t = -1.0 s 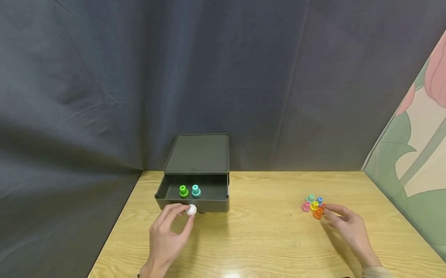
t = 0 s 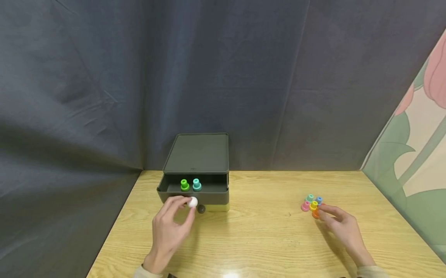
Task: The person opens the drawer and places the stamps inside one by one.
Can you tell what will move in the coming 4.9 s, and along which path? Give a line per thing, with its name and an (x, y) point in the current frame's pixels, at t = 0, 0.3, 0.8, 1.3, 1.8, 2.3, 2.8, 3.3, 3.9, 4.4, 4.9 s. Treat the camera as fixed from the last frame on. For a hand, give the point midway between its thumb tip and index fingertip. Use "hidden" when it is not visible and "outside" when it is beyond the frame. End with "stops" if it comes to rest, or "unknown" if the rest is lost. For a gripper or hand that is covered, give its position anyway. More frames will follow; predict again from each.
dark gray drawer with white knob: (193, 195) (193, 192) (194, 188) (195, 186) (195, 183) (196, 181) stops
left hand: (198, 204) (197, 202) (198, 196) (196, 194) (198, 192) (200, 189) (200, 186) (200, 186) (202, 195) (205, 199) (205, 199)

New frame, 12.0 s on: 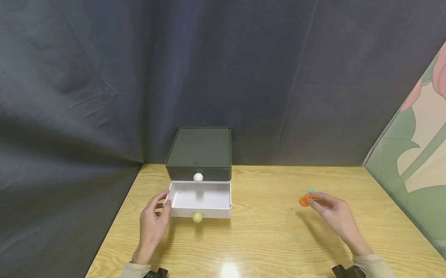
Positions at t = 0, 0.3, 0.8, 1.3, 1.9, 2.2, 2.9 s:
orange stamp: (305, 201) (299, 200) (289, 198) (277, 194) (256, 193) (247, 191) (232, 193)
right hand: (313, 198) (308, 196) (297, 194) (285, 191) (265, 191) (255, 189) (240, 191)

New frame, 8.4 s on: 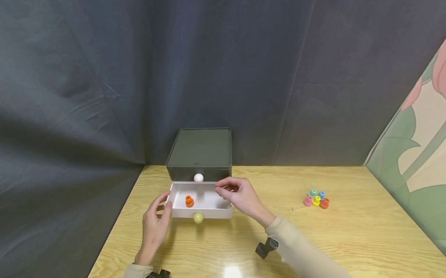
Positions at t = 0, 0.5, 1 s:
right hand: (221, 190) (232, 190) (240, 191)

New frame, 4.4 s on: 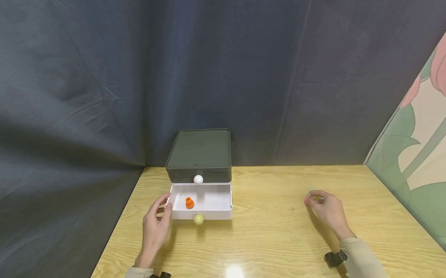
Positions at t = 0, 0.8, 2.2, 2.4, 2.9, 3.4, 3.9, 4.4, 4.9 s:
pink stamp: (307, 202) (307, 201) (302, 198) (301, 197) (297, 197) (292, 197) (287, 198) (280, 198) (271, 198)
right hand: (313, 197) (312, 198) (308, 194) (307, 194) (303, 194) (298, 193) (293, 193) (287, 194) (277, 193)

